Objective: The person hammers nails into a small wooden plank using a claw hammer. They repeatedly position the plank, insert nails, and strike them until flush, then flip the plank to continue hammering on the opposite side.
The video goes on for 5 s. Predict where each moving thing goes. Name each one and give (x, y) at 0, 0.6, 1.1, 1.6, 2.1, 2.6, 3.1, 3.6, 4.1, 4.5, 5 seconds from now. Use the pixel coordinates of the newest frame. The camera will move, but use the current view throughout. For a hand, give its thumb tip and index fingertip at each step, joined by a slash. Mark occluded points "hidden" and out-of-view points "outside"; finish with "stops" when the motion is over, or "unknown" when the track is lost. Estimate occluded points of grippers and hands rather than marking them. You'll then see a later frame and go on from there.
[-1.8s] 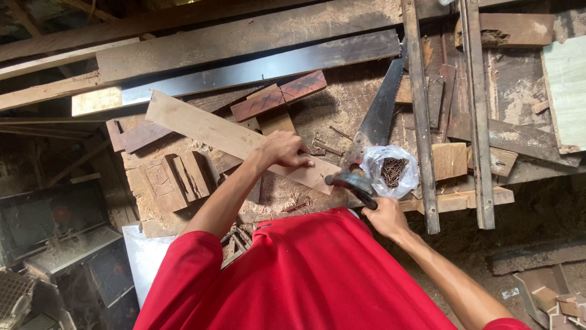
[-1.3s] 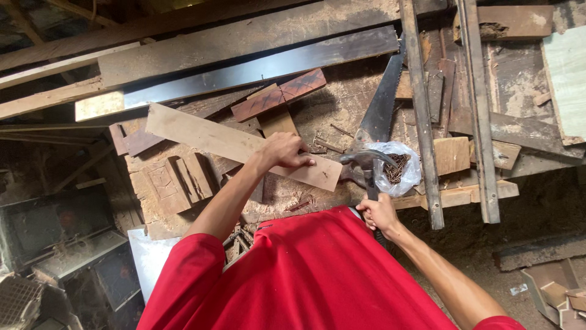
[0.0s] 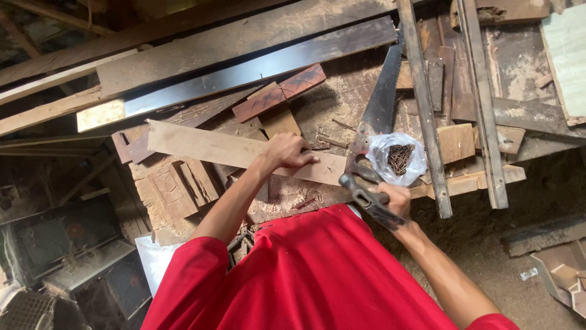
claw hammer with black grip: (381, 204) (380, 192) (382, 199) (379, 195) (369, 189) (367, 188) (370, 188) (373, 188) (374, 190) (371, 189) (386, 169)
left hand: (316, 159)/(305, 157) (319, 161)/(306, 155) (317, 159)/(304, 157) (316, 161)/(306, 156) (316, 159)/(306, 155) (316, 163)/(301, 157) (318, 161)/(305, 156) (318, 163)/(306, 158) (321, 161)/(310, 154) (320, 163)/(305, 158) (307, 196)/(313, 149)
right hand: (363, 190)/(374, 195) (375, 182)/(383, 195) (370, 196)/(381, 201) (370, 192)/(379, 198) (364, 187)/(371, 192) (371, 190)/(368, 184) (369, 192)/(370, 181) (367, 187)/(380, 197) (369, 188)/(375, 193) (369, 192)/(370, 184) (381, 179)/(387, 179)

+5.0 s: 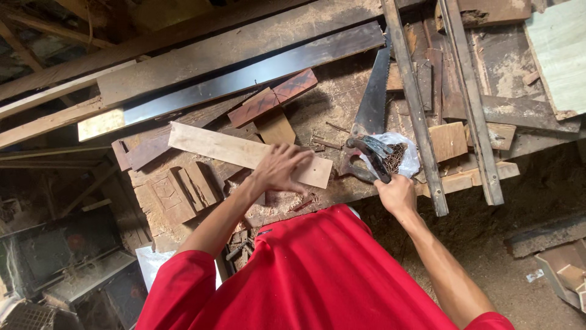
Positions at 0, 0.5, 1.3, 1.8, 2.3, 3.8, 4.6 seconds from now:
light wooden plank: (249, 154) (245, 168) (269, 180) (269, 181) (270, 189) (262, 190) (264, 191)
claw hammer with black grip: (381, 170) (379, 166) (362, 147) stops
left hand: (305, 199)/(310, 153) (318, 192)/(320, 155) (313, 126)/(312, 123) (307, 125)/(316, 132) (307, 122)/(316, 126) (341, 177)/(322, 133) (336, 157)/(316, 145)
right hand: (378, 180)/(384, 180) (375, 178)/(379, 180) (334, 172)/(339, 132) (344, 162)/(342, 131) (356, 173)/(350, 145) (321, 166)/(323, 159) (327, 170)/(330, 164)

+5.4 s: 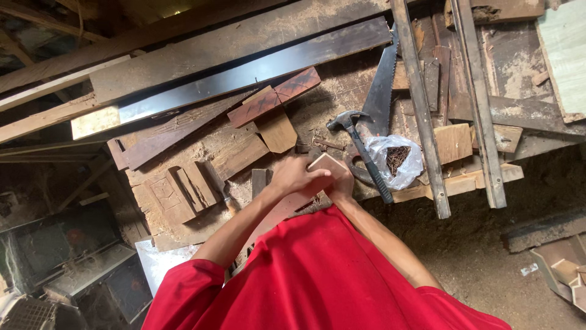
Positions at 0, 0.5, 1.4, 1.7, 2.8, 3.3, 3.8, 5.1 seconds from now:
light wooden plank: (273, 211) (271, 205) (260, 196) (265, 189) (264, 188) (261, 190) (266, 196) (281, 202)
claw hammer with black grip: (364, 156) (364, 156) (364, 156) (364, 156) (364, 156) (365, 150) (374, 166) (362, 183)
left hand: (328, 175)/(314, 168) (318, 168)/(308, 173) (319, 151)/(309, 158) (318, 146)/(311, 154) (322, 150)/(313, 152) (323, 154)/(312, 158) (321, 152)/(312, 160) (321, 151)/(315, 163)
right hand: (322, 172)/(325, 163) (324, 170)/(327, 166) (326, 158)/(332, 155) (326, 156)/(329, 152) (325, 159)/(331, 152) (356, 155)/(373, 140) (366, 168)/(373, 166) (369, 196)/(376, 188)

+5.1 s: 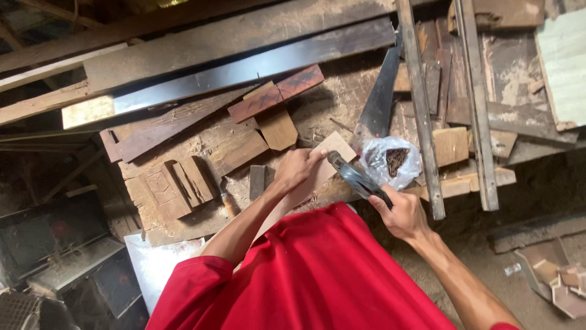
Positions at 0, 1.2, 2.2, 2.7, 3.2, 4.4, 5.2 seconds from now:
light wooden plank: (282, 202) (283, 201) (286, 210) (290, 206) (286, 204) (274, 183) (274, 184)
claw hammer with black grip: (373, 187) (371, 182) (376, 180) (380, 179) (383, 177) (347, 168) (344, 177)
left hand: (324, 151)/(316, 163) (316, 158)/(313, 165) (317, 165)/(312, 174) (320, 164)/(312, 173) (313, 166)/(310, 174) (278, 142)/(298, 145) (295, 150)/(302, 130)
right hand: (371, 197)/(377, 190) (363, 186)/(373, 187) (371, 184)/(376, 181) (375, 189)/(376, 186) (378, 183)/(380, 188) (347, 165)/(344, 178) (334, 180)/(337, 186)

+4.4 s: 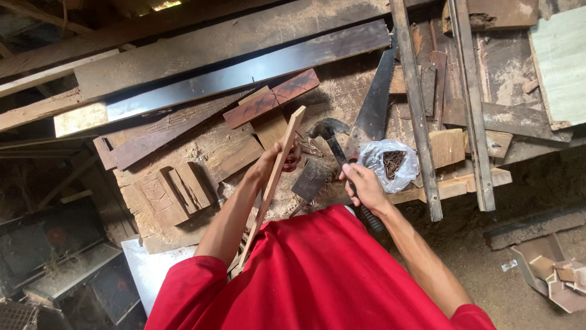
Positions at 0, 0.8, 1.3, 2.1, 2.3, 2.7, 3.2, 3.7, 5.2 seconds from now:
light wooden plank: (272, 185) (272, 186) (277, 192) (250, 185) (247, 171) (233, 178) (169, 169) (248, 176) (264, 168)
claw hammer with black grip: (345, 170) (343, 179) (356, 183) (363, 155) (357, 155) (356, 156) (388, 152) (356, 153) (344, 159)
left hand: (275, 144)/(296, 147) (293, 152)/(300, 131) (310, 179)/(302, 138) (323, 182)/(309, 136) (310, 178)/(305, 132) (296, 177)/(295, 135) (263, 187)/(268, 152) (299, 139)/(300, 147) (305, 148)/(292, 114)
right hand: (345, 167)/(342, 179) (332, 182)/(335, 187) (349, 190)/(355, 196) (360, 166)/(356, 151) (355, 166)/(357, 155) (339, 164)/(353, 160) (377, 170)/(391, 156) (344, 156)/(354, 155) (339, 159)/(346, 165)

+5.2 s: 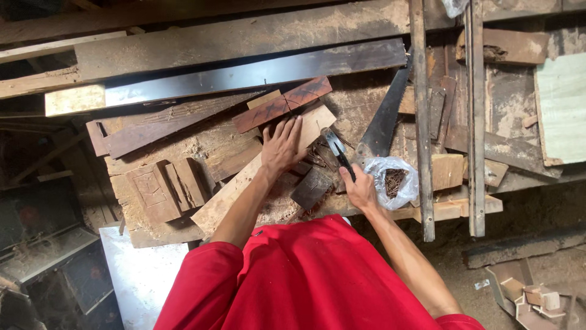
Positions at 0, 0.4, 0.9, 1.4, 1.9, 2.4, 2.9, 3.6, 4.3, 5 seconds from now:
light wooden plank: (264, 170) (260, 171) (258, 167) (255, 164) (257, 160) (257, 162) (258, 162) stops
claw hammer with black grip: (347, 168) (340, 159) (347, 165) (350, 165) (349, 159) (354, 157) (360, 159) (361, 157) (370, 170) (375, 186)
left hand: (307, 152)/(297, 117) (307, 153)/(300, 119) (311, 151)/(304, 118) (308, 149)/(302, 117) (311, 149)/(306, 116) (313, 153)/(308, 119) (311, 154)/(307, 120) (310, 155)/(310, 120) (309, 135)/(300, 139) (313, 142)/(306, 138)
right hand: (342, 168)/(348, 174) (335, 161)/(347, 166) (342, 167)/(353, 164) (345, 167)/(359, 167) (345, 164)/(356, 169) (352, 159)/(351, 162) (356, 159)/(354, 163) (357, 159)/(357, 166) (363, 167)/(375, 155) (335, 152)/(337, 148)

